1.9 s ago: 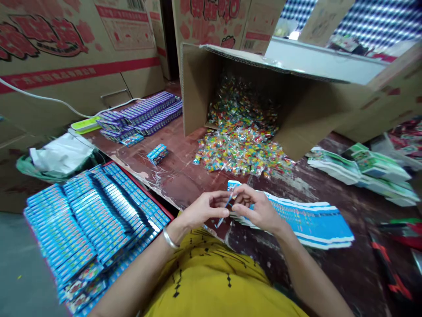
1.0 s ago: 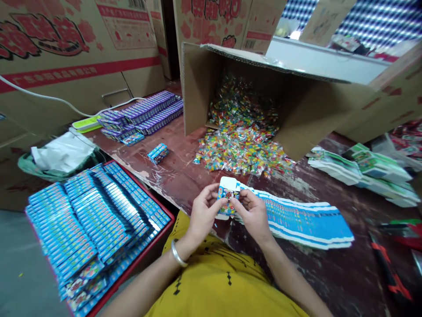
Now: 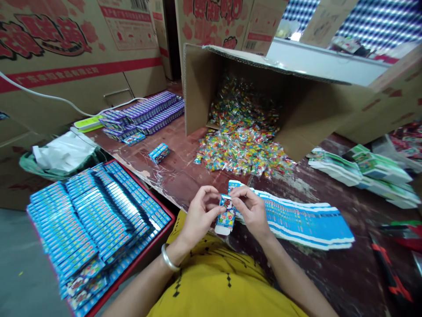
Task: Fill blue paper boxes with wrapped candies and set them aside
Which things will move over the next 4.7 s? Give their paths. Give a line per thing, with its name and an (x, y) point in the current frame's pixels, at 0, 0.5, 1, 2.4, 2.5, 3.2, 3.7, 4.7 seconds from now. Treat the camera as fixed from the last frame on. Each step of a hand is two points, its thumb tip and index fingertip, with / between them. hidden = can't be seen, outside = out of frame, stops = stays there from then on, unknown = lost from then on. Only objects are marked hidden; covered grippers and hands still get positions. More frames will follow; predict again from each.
blue paper candy box: (226, 215) (224, 217) (221, 205) (223, 190) (224, 188) (223, 199) (223, 199) (164, 151)
left hand: (226, 208)/(217, 194) (225, 212)/(224, 192) (215, 200)/(207, 196) (223, 200)/(226, 191) (224, 199)/(222, 180) (226, 200)/(217, 183) (223, 206)/(220, 182) (169, 155)/(164, 157)
right hand: (233, 199)/(233, 200) (230, 195)/(234, 202) (230, 195)/(231, 175) (230, 179)/(225, 176) (237, 173)/(232, 171) (230, 185)/(230, 179) (225, 184)/(229, 189) (228, 202)/(230, 178)

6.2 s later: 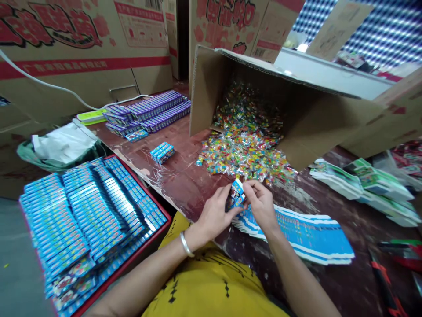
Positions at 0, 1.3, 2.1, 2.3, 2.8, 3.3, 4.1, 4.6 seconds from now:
blue paper candy box: (237, 194) (230, 215) (227, 217) (224, 217) (212, 208) (202, 191) (218, 196) (223, 211)
left hand: (242, 208)/(236, 185) (230, 213)/(231, 199) (228, 215)/(228, 193) (224, 209)/(225, 194) (210, 202)/(203, 193) (201, 199)/(202, 195) (219, 206)/(215, 183) (225, 212)/(222, 197)
right hand: (244, 187)/(241, 189) (235, 200)/(234, 202) (233, 196)/(237, 203) (228, 210)/(229, 200) (221, 196)/(221, 173) (231, 167)/(230, 168) (232, 190)/(229, 185) (229, 199)/(228, 199)

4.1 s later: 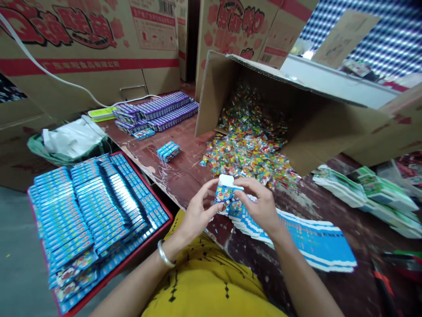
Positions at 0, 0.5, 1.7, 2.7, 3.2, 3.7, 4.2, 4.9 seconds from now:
blue paper candy box: (224, 195) (229, 211) (224, 208) (176, 149) (177, 156) stops
blue paper candy box: hidden hidden hidden hidden (237, 202) (243, 197) (238, 213) (237, 206)
left hand: (224, 205)/(220, 183) (230, 211)/(227, 197) (224, 206)/(222, 190) (178, 152)/(172, 146) (236, 217)/(231, 193) (248, 215)/(240, 189) (244, 225)/(250, 210) (236, 211)/(235, 189)
right hand: (237, 190)/(235, 186) (233, 199)/(233, 200) (221, 228)/(224, 192) (239, 215)/(241, 195) (244, 185)/(241, 185) (249, 185)/(250, 191) (241, 218)/(244, 214) (242, 203)/(245, 190)

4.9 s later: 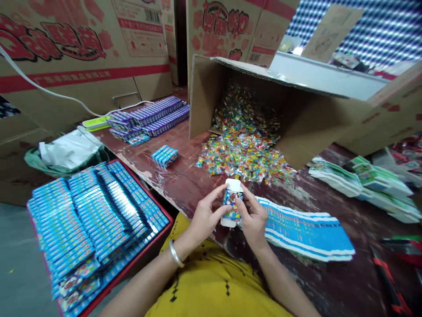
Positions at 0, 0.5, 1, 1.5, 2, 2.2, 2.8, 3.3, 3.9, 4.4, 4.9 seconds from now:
blue paper candy box: (231, 203) (230, 213) (228, 213) (225, 216) (213, 191) (217, 193) (222, 196) (226, 192) (226, 199) (227, 205) (226, 204)
wrapped candy: hidden hidden hidden hidden hidden hidden (251, 168) (234, 180) hidden hidden hidden
left hand: (231, 208)/(228, 188) (232, 213)/(227, 198) (228, 214)/(226, 196) (227, 210)/(224, 197) (213, 197)/(208, 187) (217, 199)/(217, 192) (221, 201)/(220, 197) (226, 200)/(224, 196) (229, 206)/(227, 189) (228, 207)/(222, 190) (226, 209)/(226, 187)
right hand: (237, 201)/(239, 188) (238, 199)/(240, 196) (233, 195)/(236, 201) (229, 209)/(229, 200) (249, 177)/(247, 174) (247, 175)/(244, 174) (249, 169)/(249, 170) (238, 179)/(237, 181) (233, 195)/(232, 190) (229, 192)/(233, 193) (229, 189)/(232, 194)

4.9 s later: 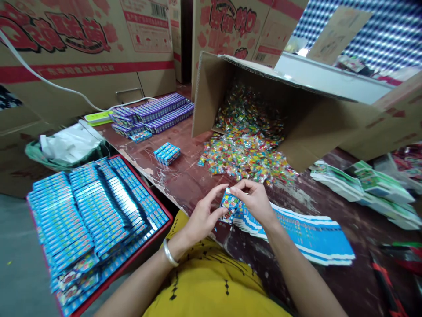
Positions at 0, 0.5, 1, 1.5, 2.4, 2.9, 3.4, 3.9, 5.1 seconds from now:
blue paper candy box: (229, 205) (222, 200) (176, 154) (178, 158) stops
blue paper candy box: hidden hidden (237, 202) (237, 202) (231, 200) (231, 196) (231, 204) (230, 212) (225, 217)
left hand: (228, 210)/(228, 187) (222, 200)/(218, 194) (179, 157)/(174, 156) (220, 199)/(212, 183) (239, 203)/(239, 186) (230, 199)/(233, 195) (230, 203)/(229, 187) (229, 205)/(224, 190) (226, 211)/(230, 197)
right hand: (232, 189)/(234, 195) (219, 214)/(223, 184) (235, 207)/(239, 184) (248, 189)/(243, 185) (242, 196)/(237, 187) (239, 199)/(239, 193) (236, 196)/(237, 189) (234, 195)/(240, 196) (233, 199)/(235, 205)

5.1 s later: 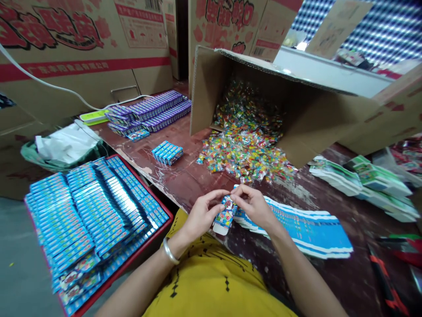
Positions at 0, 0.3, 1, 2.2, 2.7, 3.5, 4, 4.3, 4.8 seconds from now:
blue paper candy box: (225, 214) (225, 206) (217, 190) (224, 193) (227, 205) (218, 199) (184, 161) (177, 153) (179, 158)
left hand: (226, 208)/(230, 194) (223, 199)/(219, 189) (213, 194)/(213, 190) (226, 201)/(220, 181) (227, 202)/(217, 189) (219, 195)/(216, 183) (190, 165)/(186, 165) (183, 154)/(178, 150) (239, 214)/(232, 197)
right hand: (233, 197)/(235, 202) (223, 223)/(225, 188) (243, 170)/(241, 168) (228, 196)/(230, 183) (231, 191)/(234, 191) (218, 219)/(219, 184) (223, 204)/(230, 176) (232, 204)/(235, 181) (242, 184)/(239, 183)

